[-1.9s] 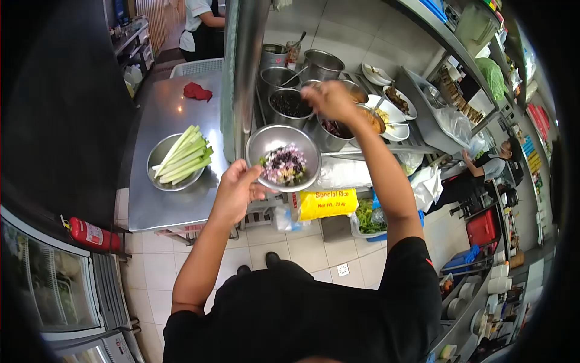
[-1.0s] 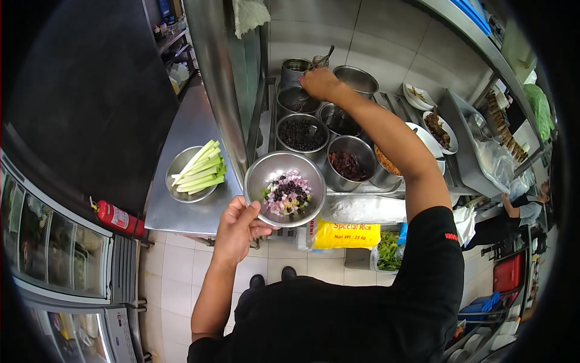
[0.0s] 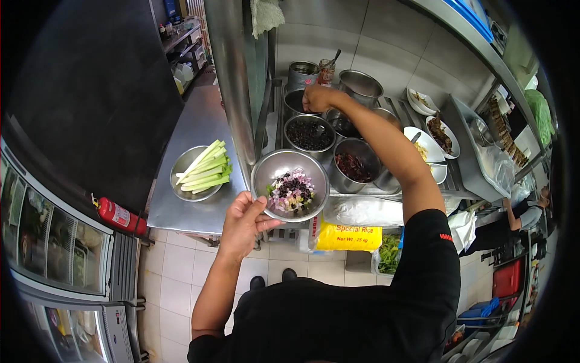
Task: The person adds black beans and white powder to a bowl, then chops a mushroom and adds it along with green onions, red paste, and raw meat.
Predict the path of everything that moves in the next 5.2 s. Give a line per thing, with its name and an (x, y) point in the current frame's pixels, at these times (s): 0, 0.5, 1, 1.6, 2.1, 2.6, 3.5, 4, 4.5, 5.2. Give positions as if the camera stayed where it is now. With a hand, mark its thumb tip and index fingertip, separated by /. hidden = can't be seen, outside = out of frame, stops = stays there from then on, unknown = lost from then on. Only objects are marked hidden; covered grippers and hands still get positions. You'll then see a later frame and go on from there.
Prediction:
steel bowl of chopped onion and black beans: (290, 185) (289, 186) (289, 185) (289, 186) (289, 185) (289, 186) (288, 192) (290, 192) (294, 197) (293, 188)
metal spoon: (308, 102) (307, 102) (310, 103) (314, 103) (316, 103) (318, 103) (311, 182) (331, 137) (315, 102) (315, 102)
right hand: (312, 109)/(308, 110) (319, 102)/(313, 102) (314, 103)/(311, 104) (322, 102)/(319, 102) (321, 99)/(324, 97) (331, 101)/(328, 100) (334, 190)/(323, 182) (349, 148)/(350, 144) (340, 92)/(338, 86) (359, 132)/(357, 129)

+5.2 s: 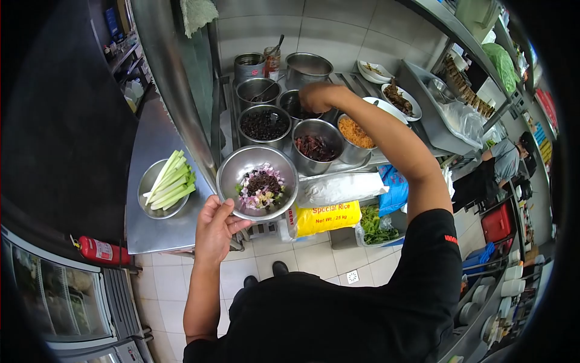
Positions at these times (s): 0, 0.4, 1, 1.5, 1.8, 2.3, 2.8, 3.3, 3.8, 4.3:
steel bowl of chopped onion and black beans: (257, 182) (255, 180) (255, 181) (258, 185) (269, 181) (302, 153) (318, 126) (314, 147) (292, 189) (348, 301)
metal spoon: (299, 109) (302, 102) (306, 105) (304, 111) (309, 109) (317, 89) (343, 115) (337, 96) (312, 111) hidden
left hand: (229, 200)/(228, 205) (227, 199)/(227, 202) (226, 198)/(226, 201) (227, 200)/(230, 203) (233, 197)/(238, 198) (271, 165)/(271, 172) (296, 137)/(294, 141) (286, 160)/(285, 167) (257, 200)/(258, 206) (324, 282)/(324, 282)
right hand: (315, 112)/(312, 110) (314, 95)/(313, 95) (319, 107)/(315, 103) (316, 109)/(312, 112) (322, 106)/(315, 108) (333, 95)/(330, 96) (368, 127)/(360, 117) (361, 103)/(356, 99) (334, 108)/(338, 113) (367, 312)/(372, 313)

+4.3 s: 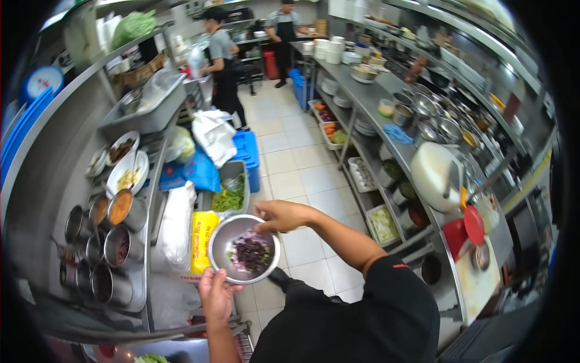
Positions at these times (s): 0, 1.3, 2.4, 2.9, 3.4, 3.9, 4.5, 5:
steel bowl of chopped onion and black beans: (244, 249) (322, 130) (284, 90) (288, 86) (289, 79) (313, 59) (363, 86) (446, 117)
white paper bowl: (334, 46) (334, 46) (329, 41) (332, 44) (334, 31) (333, 69) (364, 98) (426, 129)
left hand: (221, 270)/(222, 270) (311, 133)/(311, 132) (280, 91)/(280, 90) (282, 86)/(282, 85) (283, 81)/(282, 80) (304, 60)/(306, 59) (357, 78)/(357, 81) (438, 108)/(437, 111)
right hand: (257, 231)/(264, 224) (348, 137)/(348, 136) (330, 44)/(331, 41) (334, 43)/(335, 43) (339, 31)/(340, 30) (342, 73)/(339, 72) (371, 98)/(370, 96) (429, 143)/(427, 143)

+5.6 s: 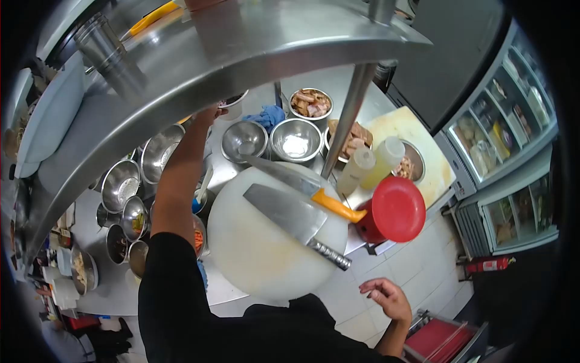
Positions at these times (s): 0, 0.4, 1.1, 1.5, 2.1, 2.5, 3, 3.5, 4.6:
steel bowl of pork chunks: (311, 103) (311, 103) (311, 103) (311, 103) (314, 103) (370, 85) (445, 155) (441, 172) hidden
left hand: (214, 100)/(217, 103) (226, 94)/(228, 98) (238, 247)/(242, 242) (258, 301)/(255, 286) (286, 287)/(267, 273) (285, 282)/(269, 279) (332, 266)/(314, 248) (332, 276)/(321, 256) (213, 305)/(191, 299)
right hand: (370, 295)/(366, 287) (375, 282)/(369, 276) (381, 296)/(373, 282) (382, 104)/(377, 108) (324, 102)/(328, 110) (381, 87)/(383, 92) (455, 163)/(455, 166) (465, 182)/(464, 178) (300, 309)/(292, 302)

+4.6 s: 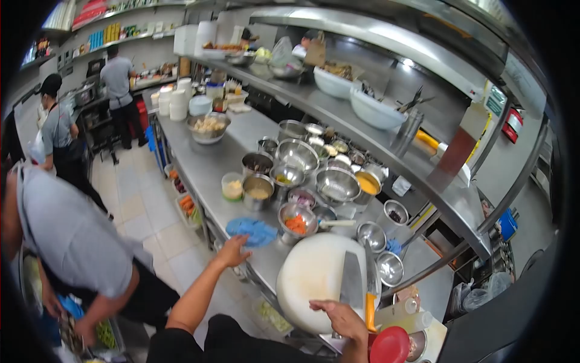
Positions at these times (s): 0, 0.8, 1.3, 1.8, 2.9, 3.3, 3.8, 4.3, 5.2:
left hand: (250, 254)/(248, 235) (255, 238)/(256, 223) (250, 243)/(254, 233) (246, 236)/(249, 225) (250, 235)/(252, 222) (226, 206)/(230, 190) (189, 148)/(191, 150) (197, 137)/(201, 142) (191, 133)/(193, 135)
right hand: (327, 304)/(314, 303) (244, 79)/(251, 75) (269, 5)/(278, 3) (265, 1)/outside (249, 237)/(252, 228) (254, 201)/(256, 194) (240, 121)/(240, 130) (250, 128)/(249, 130) (250, 131)/(250, 131)

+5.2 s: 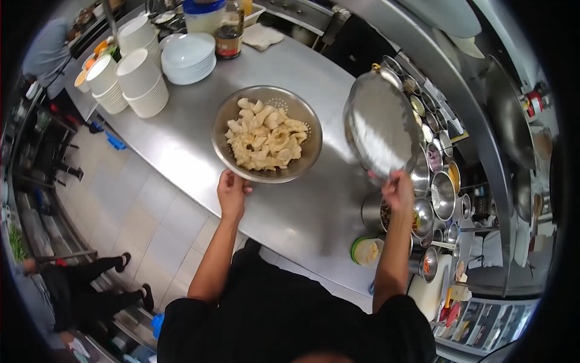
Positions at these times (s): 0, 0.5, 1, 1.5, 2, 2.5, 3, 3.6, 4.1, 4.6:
large steel bowl of white powder: (382, 127) (373, 201) (428, 285) outside outside outside (444, 341) (460, 308) (460, 293) (456, 290)
left hand: (239, 170)/(239, 167) (261, 135)/(260, 134) (316, 233)/(318, 228) (380, 339)/(381, 330) (380, 354)/(383, 344) (416, 352)/(417, 345) (429, 345)/(430, 336) (469, 309)/(470, 300) (476, 284)/(477, 276) (478, 279)/(478, 271)
right hand: (392, 171)/(394, 172) (377, 245)/(376, 243) (403, 316)/(402, 312) outside outside outside (433, 350)/(433, 349) (452, 317)/(452, 317) (455, 302)/(455, 301) (454, 298)/(452, 296)

